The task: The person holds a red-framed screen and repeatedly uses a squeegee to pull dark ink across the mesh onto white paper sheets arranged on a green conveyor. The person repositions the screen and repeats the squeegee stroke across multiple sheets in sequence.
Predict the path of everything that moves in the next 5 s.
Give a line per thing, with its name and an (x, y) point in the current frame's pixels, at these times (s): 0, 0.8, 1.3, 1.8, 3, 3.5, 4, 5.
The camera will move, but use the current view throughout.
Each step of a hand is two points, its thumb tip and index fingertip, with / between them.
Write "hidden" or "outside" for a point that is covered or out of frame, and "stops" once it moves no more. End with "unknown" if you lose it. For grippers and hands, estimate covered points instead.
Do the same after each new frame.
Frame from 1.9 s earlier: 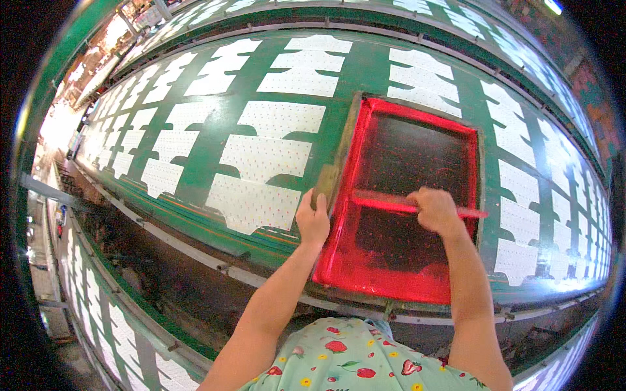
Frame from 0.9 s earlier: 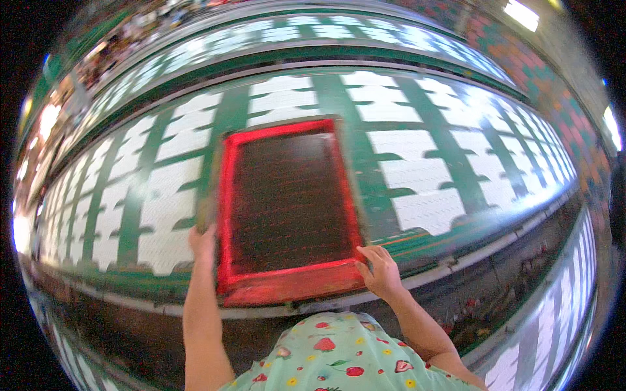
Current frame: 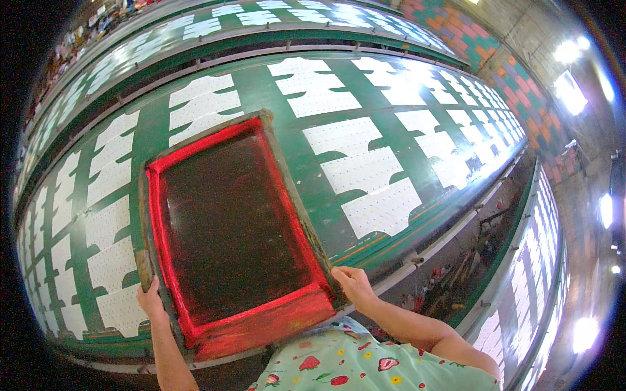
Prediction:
red-framed printing screen: (233, 231) (329, 184) (361, 176) (363, 180) (367, 178) (360, 176) (355, 176) (372, 183)
red ink-stained squeegee: (266, 324) (371, 266) (396, 254) (404, 250) (388, 213) (345, 130) (334, 117) (400, 239)
left hand: (153, 278)/(150, 277) (247, 233)/(239, 234) (303, 221)/(292, 224) (309, 215)/(292, 220) (307, 218)/(294, 216) (301, 228)/(291, 225) (302, 231)/(292, 229) (306, 214)/(289, 215)
right hand: (332, 271)/(330, 273) (406, 219)/(405, 215) (429, 213)/(426, 210) (427, 246)/(421, 232) (397, 216)/(383, 209) (347, 133)/(337, 128) (336, 118)/(325, 114) (404, 243)/(394, 238)

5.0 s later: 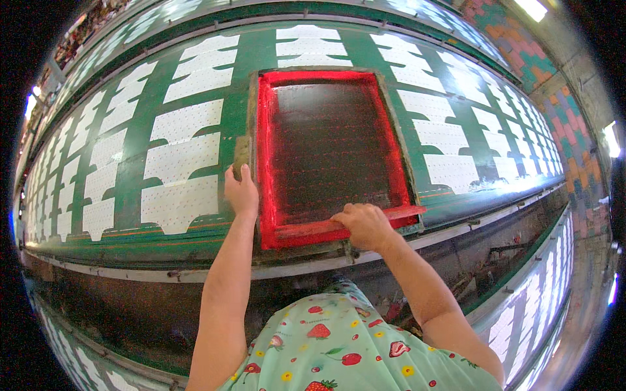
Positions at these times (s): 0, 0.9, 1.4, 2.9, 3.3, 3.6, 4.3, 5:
red-framed printing screen: (331, 152) (332, 152) (332, 151) (444, 145) (437, 145) (442, 146) (443, 147) (434, 141)
red ink-stained squeegee: (352, 225) (338, 239) (347, 245) (457, 216) (460, 209) (461, 203) (451, 164) (424, 89)
left hand: (244, 165)/(233, 164) (241, 168)/(230, 171) (241, 173)/(234, 173) (395, 158)/(382, 159) (396, 157)/(382, 160) (400, 155)/(384, 158) (398, 157)/(385, 152) (394, 165)/(383, 160)
right hand: (348, 229)/(337, 219) (400, 199)/(406, 188) (405, 196)/(410, 188) (484, 185)/(486, 174) (476, 214)/(469, 206) (470, 206)/(460, 199) (455, 167)/(449, 158) (425, 89)/(416, 84)

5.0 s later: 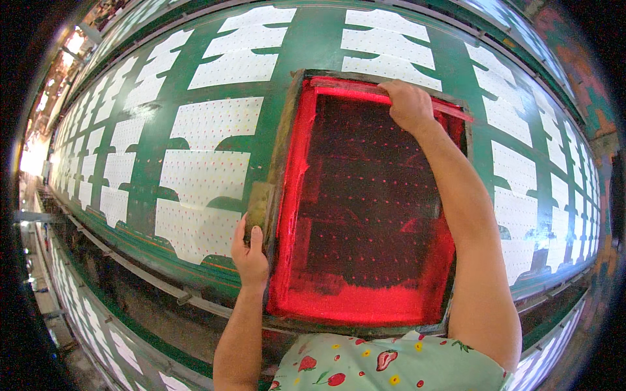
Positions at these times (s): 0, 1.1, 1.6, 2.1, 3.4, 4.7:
red-framed printing screen: (370, 194) (366, 206) (379, 215) (370, 197) (455, 218) (505, 226)
red ink-stained squeegee: (395, 98) (383, 260) (368, 307) (361, 307) (433, 311) (502, 302)
left hand: (255, 227)/(251, 213) (267, 209)/(260, 196) (264, 204)/(255, 189) (264, 202)/(247, 195) (335, 208)/(320, 195) (460, 236)/(445, 230)
right hand: (394, 98)/(380, 87) (383, 274)/(368, 261) (345, 331)/(356, 309) (447, 296)/(453, 283) (493, 288)/(493, 278) (506, 313)/(505, 303)

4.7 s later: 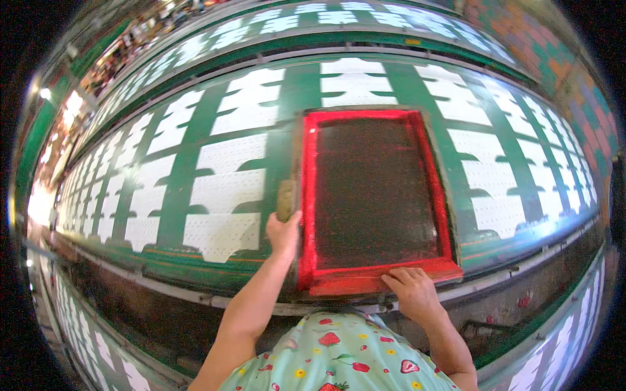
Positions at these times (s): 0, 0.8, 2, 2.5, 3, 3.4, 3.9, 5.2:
red-framed printing screen: (372, 195) (363, 195) (363, 184) (366, 193) (374, 193) (377, 196) (379, 194) (432, 182)
red ink-stained squeegee: (385, 279) (385, 270) (369, 115) (377, 155) (387, 257) (384, 278) (382, 279) (449, 265)
left hand: (299, 212)/(287, 211) (295, 204)/(280, 196) (279, 216)/(274, 213) (281, 208)/(278, 206) (286, 202)/(283, 199) (297, 205)/(283, 202) (284, 205)/(270, 206) (335, 195)/(325, 193)
right hand: (398, 293)/(384, 277) (386, 274)/(377, 262) (367, 117)/(357, 111) (375, 156)/(370, 153) (384, 262)/(374, 253) (367, 300)/(370, 274) (444, 230)/(450, 209) (498, 187)/(487, 181)

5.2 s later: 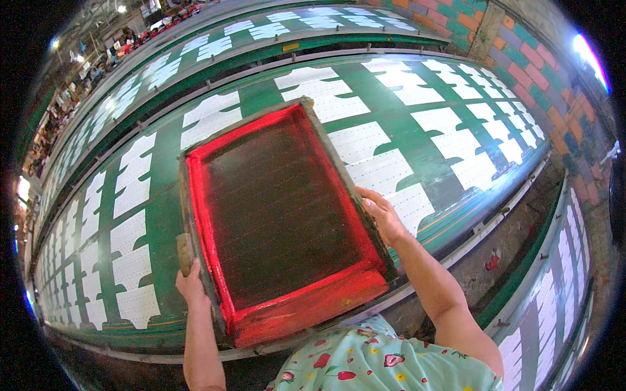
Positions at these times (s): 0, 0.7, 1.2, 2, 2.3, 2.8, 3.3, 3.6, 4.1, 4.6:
red-framed printing screen: (278, 221) (372, 189) (367, 193) (366, 190) (367, 193) (364, 187) (359, 184) (360, 186) (368, 192) (371, 194)
red ink-stained squeegee: (313, 307) (409, 266) (405, 266) (410, 260) (399, 242) (354, 152) (339, 120) (339, 121) (369, 176) (408, 249)
left hand: (196, 260)/(191, 259) (292, 233)/(283, 235) (304, 228)/(291, 232) (302, 226)/(289, 221) (301, 231)/(288, 225) (298, 237)/(286, 232) (295, 243)/(285, 239) (294, 242)/(284, 239) (294, 233)/(284, 229) (303, 226)/(285, 224)
right hand: (363, 199)/(357, 191) (442, 183)/(434, 171) (430, 271)/(419, 260) (422, 269)/(404, 259) (407, 247)/(390, 236) (359, 156)/(346, 149) (341, 123)/(329, 119) (343, 123)/(335, 123) (373, 174)/(365, 174) (414, 255)/(399, 248)

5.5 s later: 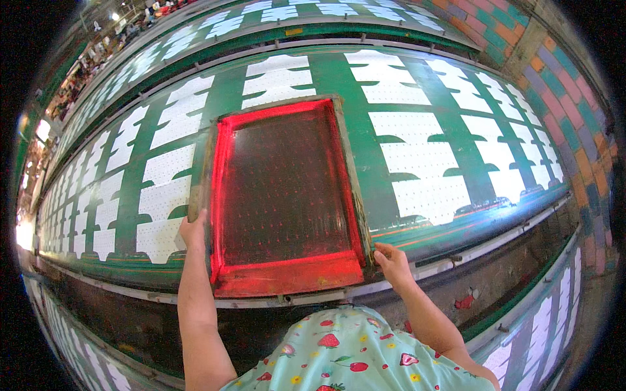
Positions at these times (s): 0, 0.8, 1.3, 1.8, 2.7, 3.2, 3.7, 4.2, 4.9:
red-framed printing screen: (282, 194) (289, 188) (365, 171) (418, 170) (418, 168) (420, 169) (419, 163) (415, 165) (412, 168)
red ink-stained squeegee: (290, 276) (294, 282) (377, 260) (431, 255) (441, 239) (447, 238) (430, 190) (406, 114) (407, 111)
left hand: (203, 210)/(196, 213) (200, 211)/(199, 209) (267, 188)/(262, 188) (344, 192)/(334, 191) (361, 188)/(346, 195) (369, 183)/(347, 181) (360, 188)/(346, 186) (351, 197)/(341, 197) (351, 196)/(341, 198)
right hand: (374, 253)/(374, 244) (378, 250)/(379, 239) (447, 219)/(444, 217) (481, 219)/(475, 221) (463, 244)/(453, 234) (459, 246)/(445, 237) (436, 197)/(425, 184) (404, 117)/(397, 113) (406, 113)/(400, 111)

